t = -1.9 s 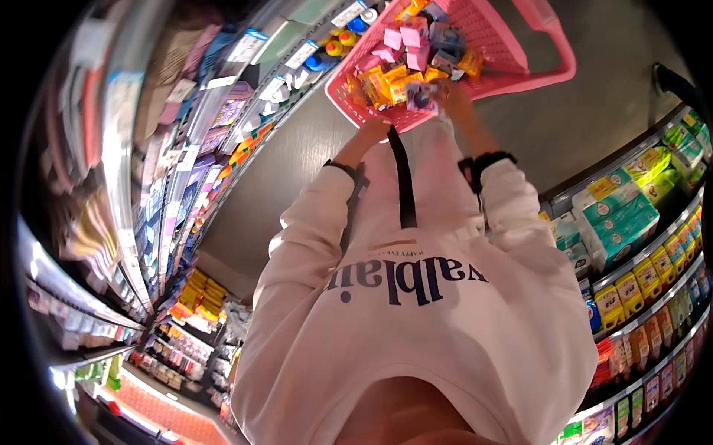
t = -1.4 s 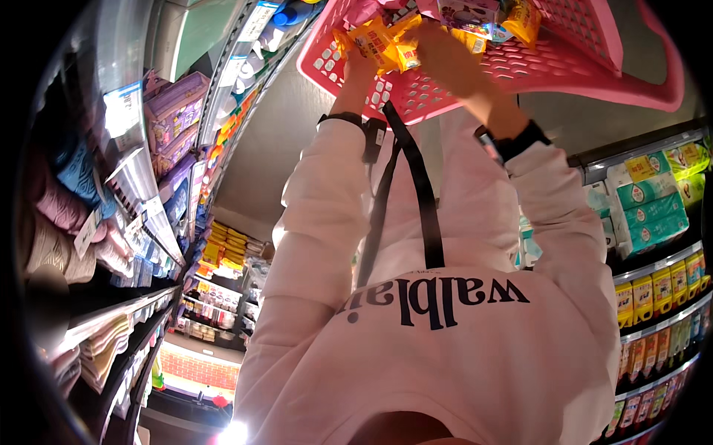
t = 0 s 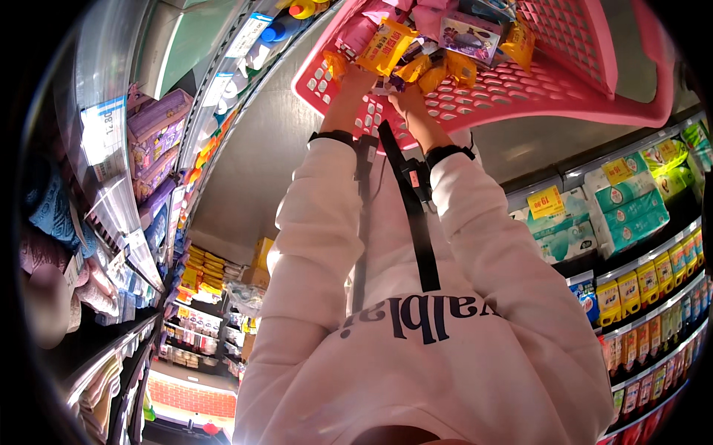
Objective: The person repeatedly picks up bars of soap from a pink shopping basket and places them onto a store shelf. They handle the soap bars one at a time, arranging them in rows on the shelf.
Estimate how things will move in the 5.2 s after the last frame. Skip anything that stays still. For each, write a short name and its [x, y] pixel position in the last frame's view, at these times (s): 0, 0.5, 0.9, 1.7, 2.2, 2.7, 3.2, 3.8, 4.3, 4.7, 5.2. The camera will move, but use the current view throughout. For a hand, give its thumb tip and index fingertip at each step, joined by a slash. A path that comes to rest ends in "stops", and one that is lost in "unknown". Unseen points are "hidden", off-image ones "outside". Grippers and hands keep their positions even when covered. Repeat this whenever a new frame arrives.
white and purple LUX soap box: [388, 85] [382, 92] [428, 129] hidden hidden hidden hidden hidden hidden hidden hidden
left hand: [376, 71]/[360, 65] [381, 98]/[371, 85] [416, 163]/[402, 110] unknown
right hand: [384, 92]/[397, 86] [386, 104]/[398, 90] [444, 150]/[438, 117] unknown

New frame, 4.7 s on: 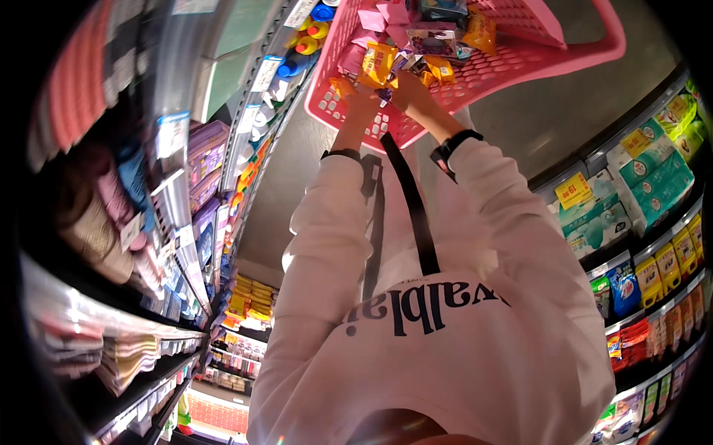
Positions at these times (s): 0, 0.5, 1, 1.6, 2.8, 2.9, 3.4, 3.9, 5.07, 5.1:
left hand: [373, 99]/[374, 97] [405, 57]/[398, 49] [402, 61]/[389, 59] [418, 86]/[407, 60] unknown
right hand: [395, 86]/[398, 73] [410, 61]/[405, 62] [404, 65]/[400, 66] [440, 79]/[430, 77] unknown

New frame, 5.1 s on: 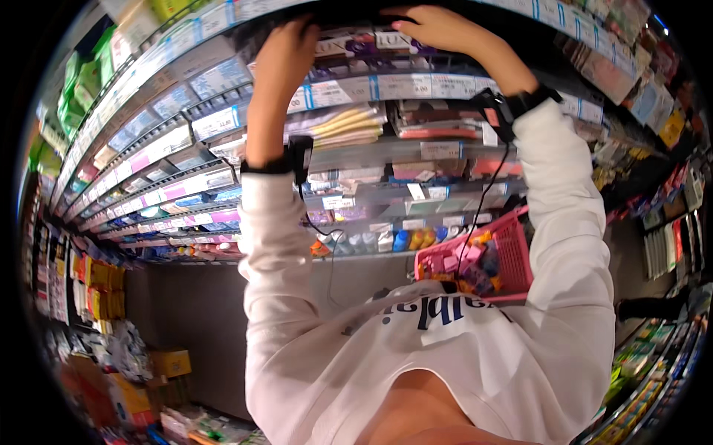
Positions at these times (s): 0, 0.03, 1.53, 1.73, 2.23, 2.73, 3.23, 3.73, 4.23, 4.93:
white and purple LUX soap box: hidden hidden hidden hidden hidden hidden [463, 269] [510, 229] [497, 56] [401, 23]
left hand: [311, 32]/[310, 20] [302, 39]/[301, 22] [414, 283]/[414, 279] [410, 283]/[405, 280] [424, 286]/[415, 282] [423, 287]/[415, 285] [462, 267]/[455, 265] [510, 224]/[505, 209] [423, 95]/[433, 66] [371, 43]/[361, 6]
right hand: [393, 27]/[381, 16] [405, 30]/[394, 17] [469, 273]/[469, 268] [454, 271]/[453, 268] [426, 291]/[425, 293] [428, 294]/[430, 288] [463, 283]/[472, 263] [520, 244]/[519, 224] [518, 82]/[526, 56] [418, 15]/[405, 15]

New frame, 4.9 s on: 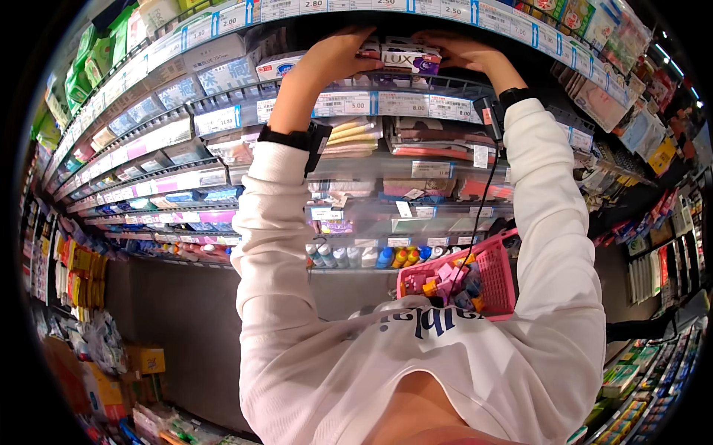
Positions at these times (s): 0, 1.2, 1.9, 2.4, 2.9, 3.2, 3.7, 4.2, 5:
white and purple LUX soap box: hidden hidden hidden hidden hidden hidden hidden [436, 296] [511, 186]
shiny lilac soap box: [448, 298] [448, 298] [448, 298] [433, 308] [406, 300] hidden hidden hidden hidden
left hand: [378, 61]/[373, 25] [386, 56]/[376, 30] [442, 287]/[446, 284] [439, 300]/[427, 295] [407, 298]/[404, 286] [430, 293]/[434, 289] [425, 299]/[428, 295] [435, 298]/[433, 291] [477, 202]/[483, 169]
right hand: [424, 39]/[413, 38] [410, 37]/[403, 39] [498, 298]/[497, 294] [475, 288]/[473, 285] [442, 301]/[442, 298] [434, 310]/[432, 308] [435, 305]/[433, 303] [442, 299]/[443, 291] [523, 207]/[533, 177]

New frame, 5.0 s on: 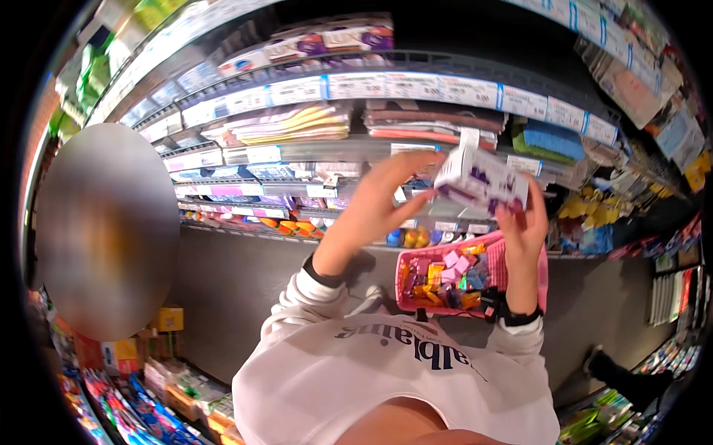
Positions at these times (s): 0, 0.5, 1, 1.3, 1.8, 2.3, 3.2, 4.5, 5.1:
white and purple LUX soap box: [481, 181] [329, 24] [312, 11] [322, 5] [331, 18] [337, 17] hidden hidden hidden
left hand: [431, 198]/[438, 159] [267, 81]/[255, 54] [283, 37]/[270, 13] [294, 23]/[292, 5] [308, 11]/[309, 7] [314, 16]/[319, 10] [416, 263]/[423, 261] [422, 285]/[417, 265] [424, 273]/[433, 262]
right hand: [498, 209]/[519, 172] [353, 37]/[359, 1] [332, 10]/outside outside [334, 15]/[346, 7] [344, 11]/[351, 8] [478, 301]/[480, 299] [432, 288]/[439, 288] [435, 281]/[439, 280]

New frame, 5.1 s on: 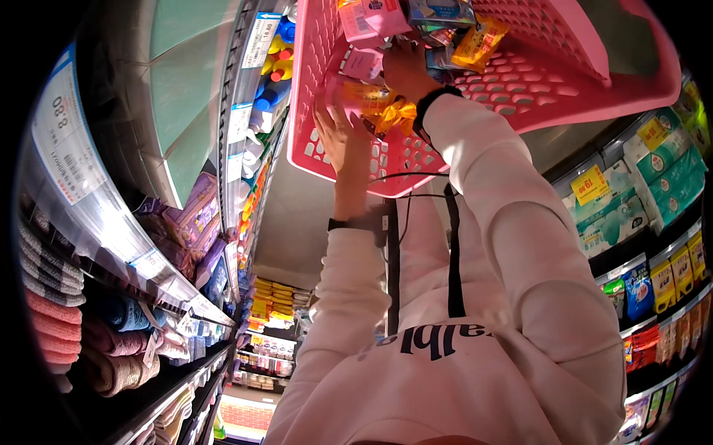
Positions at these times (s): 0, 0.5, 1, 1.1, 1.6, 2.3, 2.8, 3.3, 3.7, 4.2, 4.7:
white and purple LUX soap box: hidden hidden hidden hidden [392, 84] [439, 98] [452, 95] [503, 88] [516, 144] [442, 379] hidden
white and purple LUX soap box: hidden hidden hidden hidden hidden hidden hidden [399, 87] [422, 147] [368, 371] outside
left hand: [351, 117]/[336, 91] [368, 68]/[372, 58] [388, 54]/[383, 50] [388, 58]/[387, 53] [383, 65]/[385, 55] [420, 59]/[406, 51] [415, 55]/[407, 59] [395, 101]/[382, 85] [411, 180]/[417, 127] [364, 382]/[320, 347] outside/[222, 441]
right hand: [388, 66]/[390, 55] [386, 71]/[391, 60] [378, 95]/[372, 86] [380, 91]/[379, 84] [399, 92]/[411, 74] [450, 114]/[458, 80] [467, 121]/[480, 81] [518, 112]/[538, 73] [536, 167]/[543, 115] [477, 394]/[474, 386] unknown

